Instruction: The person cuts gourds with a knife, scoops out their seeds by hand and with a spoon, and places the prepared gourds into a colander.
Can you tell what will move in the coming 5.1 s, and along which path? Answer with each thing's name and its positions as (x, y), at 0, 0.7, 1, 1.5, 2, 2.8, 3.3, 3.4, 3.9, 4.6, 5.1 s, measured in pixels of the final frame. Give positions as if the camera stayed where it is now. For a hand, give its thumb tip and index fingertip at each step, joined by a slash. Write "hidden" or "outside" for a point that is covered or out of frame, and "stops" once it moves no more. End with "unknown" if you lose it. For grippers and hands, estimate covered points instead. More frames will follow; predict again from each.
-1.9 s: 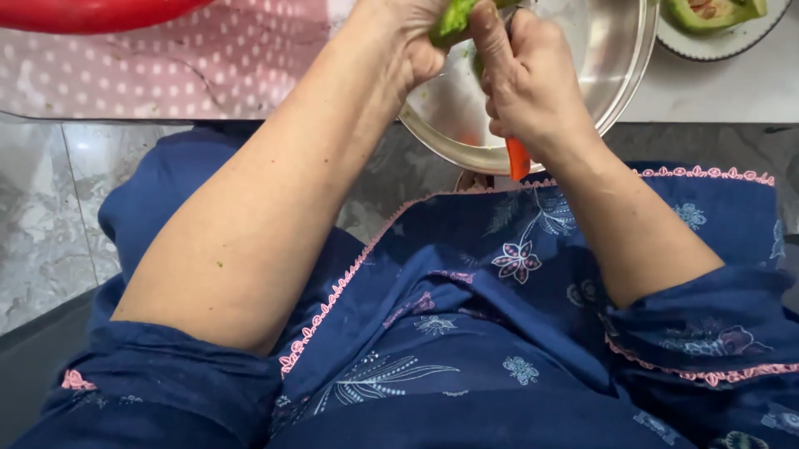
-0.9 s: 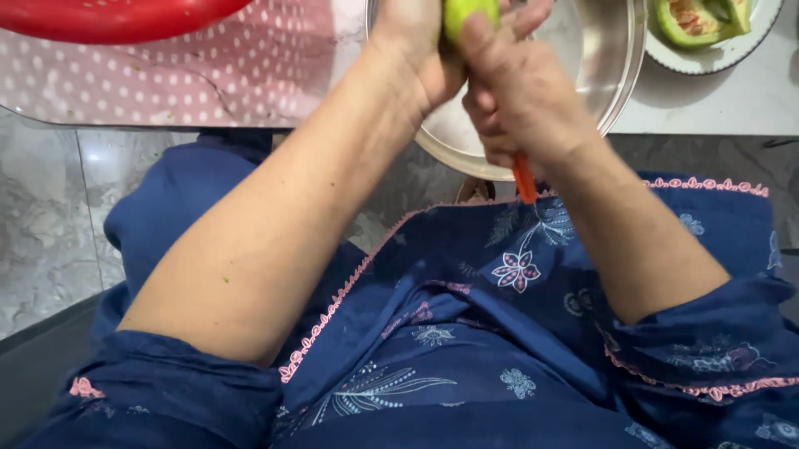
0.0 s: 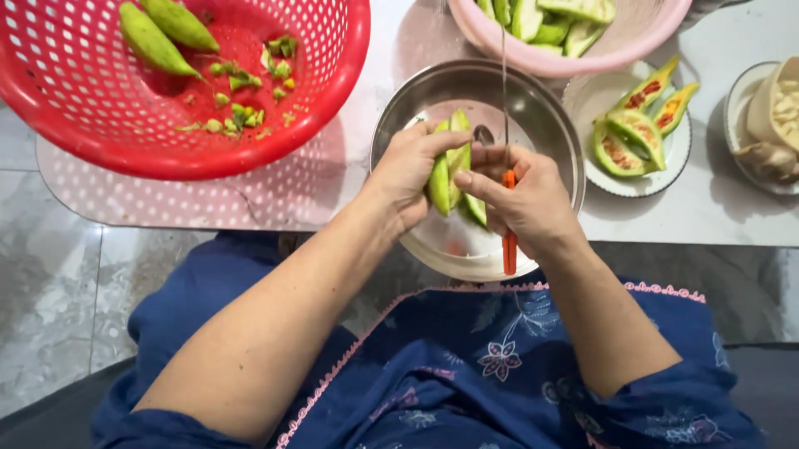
knife with orange handle: (508, 168) (522, 174) (505, 169) (505, 180) outside outside (326, 10) (323, 24) (266, 4) (302, 53) (294, 33)
long green gourd: (449, 162) (457, 159) (469, 155) (466, 150) hidden hidden hidden hidden hidden hidden hidden
green gourd: (181, 22) (181, 22) (181, 22) (181, 22) (181, 22) (198, 36) (204, 15) (214, 17) (214, 39) (218, 7) outside
left hand: (464, 133)/(464, 123) (433, 130)/(466, 111) (452, 136)/(484, 97) (446, 130)/(481, 76) (242, 0)/outside (87, 5)/(135, 11) (256, 31)/outside (264, 42)/outside (267, 60)/(279, 22) (232, 25)/outside outside
right hand: (464, 178)/(468, 165) (487, 183)/(487, 166) (464, 178)/(481, 156) (462, 178)/(480, 135) outside (220, 41)/(236, 29) (291, 10)/(306, 31) (294, 21)/(312, 48) outside/(286, 50) outside/(301, 55) outside/(290, 38)

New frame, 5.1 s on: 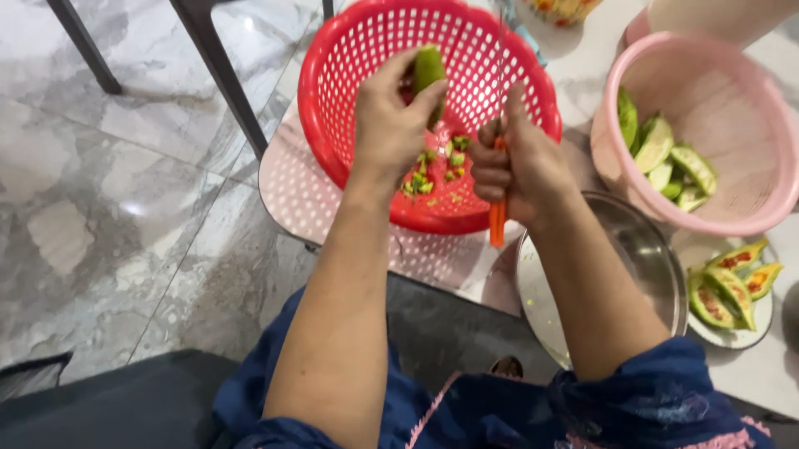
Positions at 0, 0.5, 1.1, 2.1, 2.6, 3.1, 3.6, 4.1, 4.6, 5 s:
knife with orange handle: (499, 140) (500, 98) (477, 94) (560, 105) (656, 226) (663, 242) (578, 224) (562, 232) (551, 235) (561, 238)
green gourd: (428, 81) (466, 111) (462, 111) (466, 110) (629, 237) (638, 254) (622, 253) (581, 256) (574, 256) (580, 259)
left hand: (443, 86)/(432, 55) (440, 89)/(457, 100) (444, 96)/(458, 107) (468, 82)/(495, 80) (632, 237)/(646, 232) (635, 254)/(652, 247) (618, 226)/(627, 238) (528, 188)/(599, 243) (545, 190)/(577, 243) (560, 196)/(581, 251)
right hand: (519, 89)/(494, 142) (468, 130)/(492, 130) (472, 130)/(497, 142) (505, 156)/(552, 143) (588, 265)/(630, 241) (590, 276)/(633, 254) (570, 270)/(570, 274) (549, 277)/(555, 297) (549, 278)/(553, 318) (561, 280)/(563, 313)

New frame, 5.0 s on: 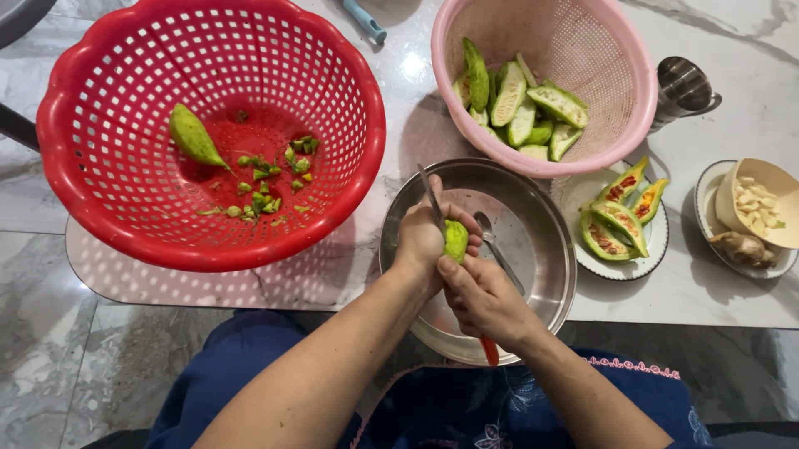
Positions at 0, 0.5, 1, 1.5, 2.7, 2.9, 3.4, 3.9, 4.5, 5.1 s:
knife with orange handle: (439, 218) (510, 234) (534, 242) (533, 232) (357, 151) (304, 132) (254, 36) (200, 78) (448, 132) (505, 185)
green gourd: (454, 241) (454, 232) (460, 224) (459, 224) (321, 159) (286, 170) stops
green gourd: (195, 136) (195, 136) (195, 136) (195, 136) (195, 136) (195, 136) (195, 136) (282, 135) (395, 133) (475, 216)
left hand: (428, 173)/(466, 223) (451, 180)/(458, 201) (446, 183)/(472, 189) (423, 167)/(473, 189) (190, 108)/(278, 78) (129, 78)/(231, 93) (95, 108)/(14, 82) (169, 100)/(170, 110) (394, 143)/(410, 118) (471, 243)/(500, 205)
right hand: (450, 262)/(460, 296) (469, 251)/(485, 258) (519, 217)/(505, 227) (522, 218)/(522, 236) (321, 200)/(337, 193) (296, 173)/(323, 170) (247, 95)/(272, 77) (216, 119)/(220, 102) (404, 163)/(417, 144) (505, 212)/(507, 232)

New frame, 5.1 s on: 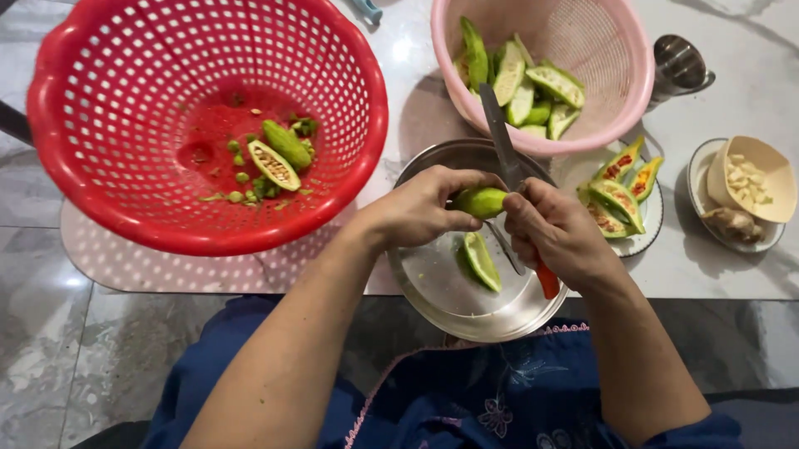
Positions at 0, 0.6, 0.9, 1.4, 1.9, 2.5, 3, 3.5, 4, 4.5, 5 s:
knife with orange handle: (512, 168) (490, 156) (472, 72) (501, 105) (513, 188) (490, 195) (454, 93) (500, 157) (532, 202) (536, 197) (515, 198)
green gourd: (481, 202) (477, 196) (470, 171) (473, 201) (482, 223) (477, 221) (473, 202) (483, 208) (497, 220) stops
left hand: (478, 228)/(506, 189) (467, 221)/(490, 174) (482, 198)/(486, 167) (490, 195)/(482, 173) (493, 196)/(498, 208) (485, 188)/(492, 212) (497, 207)/(461, 171) (508, 228)/(474, 184) (525, 227)/(530, 216) (518, 199)/(527, 210) (516, 197)/(527, 185)
right hand: (511, 195)/(514, 216) (500, 182)/(492, 218) (499, 127)/(505, 181) (485, 143)/(495, 129) (490, 231)/(515, 227) (486, 228)/(489, 230) (457, 132)/(480, 129) (482, 70)/(481, 55) (499, 242)/(517, 225) (489, 239)/(510, 219) (486, 232)/(493, 235)

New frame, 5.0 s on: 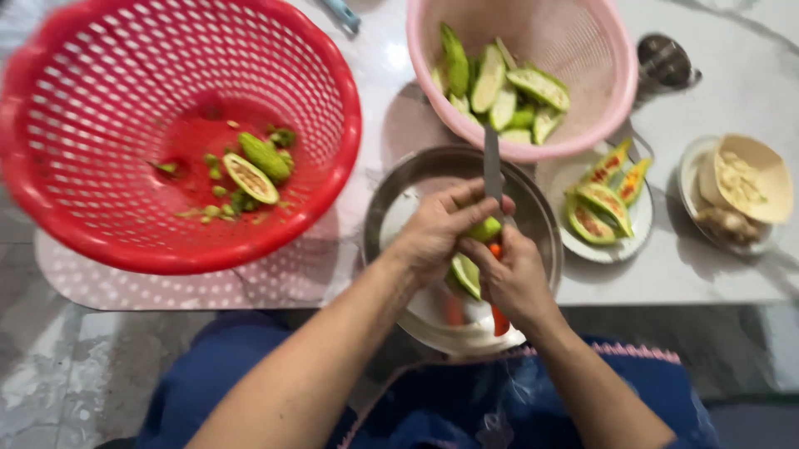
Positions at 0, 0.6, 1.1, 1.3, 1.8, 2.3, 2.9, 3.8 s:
knife with orange handle: (494, 206) (488, 207) (458, 192) (448, 196) (440, 207) (436, 217) (525, 242) (525, 221)
green gourd: (483, 228) (480, 233) (479, 221) (475, 225) (461, 231) stops
left hand: (494, 206)/(505, 192) (498, 199)/(497, 206) (490, 187)/(486, 202) (478, 177)/(482, 203) (391, 163)/(463, 212) (399, 171)/(478, 224) (475, 199)/(469, 194) (456, 190)/(474, 197)
right hand: (465, 241)/(473, 244) (473, 241)/(471, 257) (471, 235)/(461, 274) (461, 242)/(460, 281) (451, 253)/(454, 289) (452, 254)/(456, 296) (489, 241)/(502, 251) (498, 231)/(495, 225)

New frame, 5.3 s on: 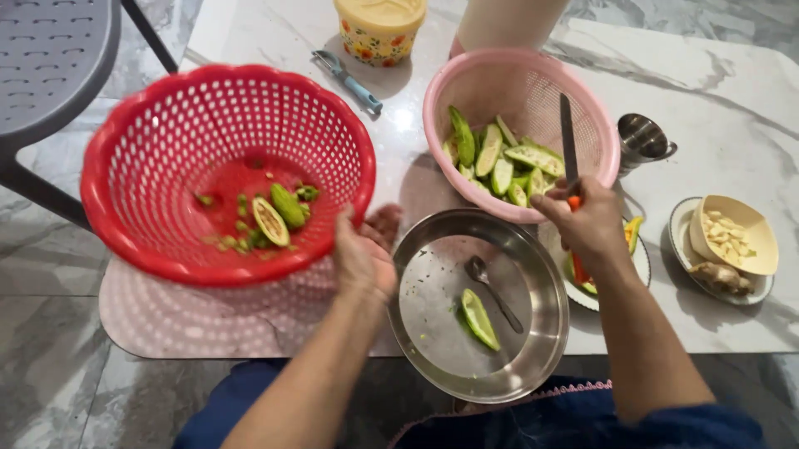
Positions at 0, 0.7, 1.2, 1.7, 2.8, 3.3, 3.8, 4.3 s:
knife with orange handle: (572, 185) (710, 267) (579, 223) (542, 258) (606, 237) (603, 222) (624, 221) (624, 221)
red colander: (228, 175) (315, 81) stops
round steel pan: (477, 306) (477, 306) (438, 298) (301, 249) (278, 237) stops
pink colander: (521, 133) (521, 133) (521, 133) (522, 142) (478, 279) stops
metal spoon: (493, 292) (493, 292) (493, 292) (493, 292) (358, 270) (402, 256) (585, 222) (560, 217)
left hand: (346, 206)/(374, 207) (379, 189)/(381, 204) (349, 285)/(357, 280) (220, 267)/(225, 262) (307, 224)/(299, 215) (300, 194)/(303, 192) (541, 234)/(534, 209) (518, 276)/(516, 267)
right hand: (535, 201)/(557, 195) (671, 265)/(676, 270) (563, 214)/(562, 225) (548, 206)/(551, 210) (624, 268)/(621, 255) (626, 224)/(633, 214) (577, 228)/(562, 234) (556, 226)/(549, 229)

